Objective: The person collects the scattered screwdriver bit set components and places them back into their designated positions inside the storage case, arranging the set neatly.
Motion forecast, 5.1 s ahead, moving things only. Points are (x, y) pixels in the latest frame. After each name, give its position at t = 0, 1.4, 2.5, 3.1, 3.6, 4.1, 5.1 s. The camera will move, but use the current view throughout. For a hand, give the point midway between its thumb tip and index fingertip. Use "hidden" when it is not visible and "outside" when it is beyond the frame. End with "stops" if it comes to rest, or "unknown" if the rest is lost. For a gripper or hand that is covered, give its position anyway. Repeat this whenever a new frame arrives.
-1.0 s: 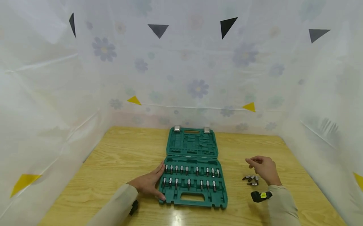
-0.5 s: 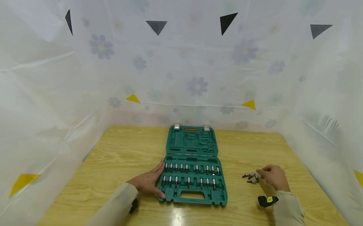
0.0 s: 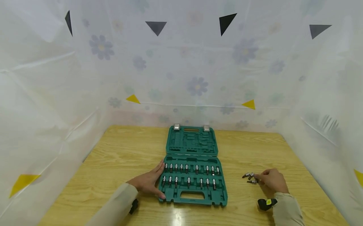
silver socket bit with dark tip: (256, 176) (260, 175) (214, 157) (197, 161) (192, 166) hidden hidden
right hand: (259, 178) (261, 173) (215, 157) (200, 162) (197, 166) (196, 167) (193, 167)

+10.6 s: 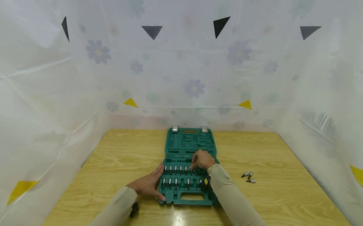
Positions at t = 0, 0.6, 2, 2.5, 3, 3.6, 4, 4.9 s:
right hand: (192, 167) (196, 161) (253, 176) (252, 178) (251, 176) (253, 175) stops

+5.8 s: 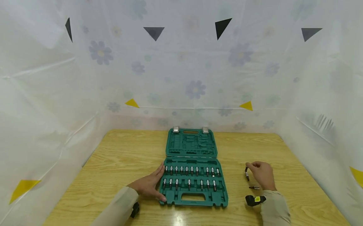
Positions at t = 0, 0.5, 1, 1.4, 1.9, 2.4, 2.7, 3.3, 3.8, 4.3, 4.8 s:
silver socket bit with dark tip: (246, 169) (232, 165) (217, 165) (210, 167) (205, 170) (203, 171) stops
right hand: (249, 166) (234, 161) (219, 163) (214, 167) (210, 169) (207, 170) stops

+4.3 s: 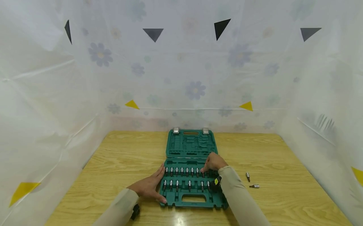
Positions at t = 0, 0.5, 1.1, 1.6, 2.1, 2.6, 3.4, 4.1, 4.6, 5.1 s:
right hand: (206, 171) (206, 170) (205, 171) (204, 170) (209, 164) (230, 163) (252, 174) (250, 178) stops

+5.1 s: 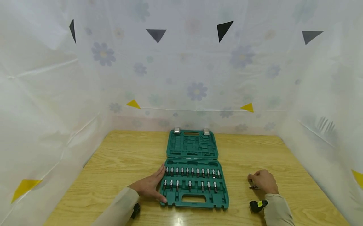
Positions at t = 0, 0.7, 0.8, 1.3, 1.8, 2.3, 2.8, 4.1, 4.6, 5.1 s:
silver socket bit with dark tip: (250, 178) (250, 176) (250, 176) (247, 170) (235, 164) (220, 164) (204, 167) (183, 184) stops
right hand: (251, 179) (252, 177) (251, 177) (248, 169) (237, 164) (222, 164) (206, 168) (187, 185) (186, 184) (186, 182)

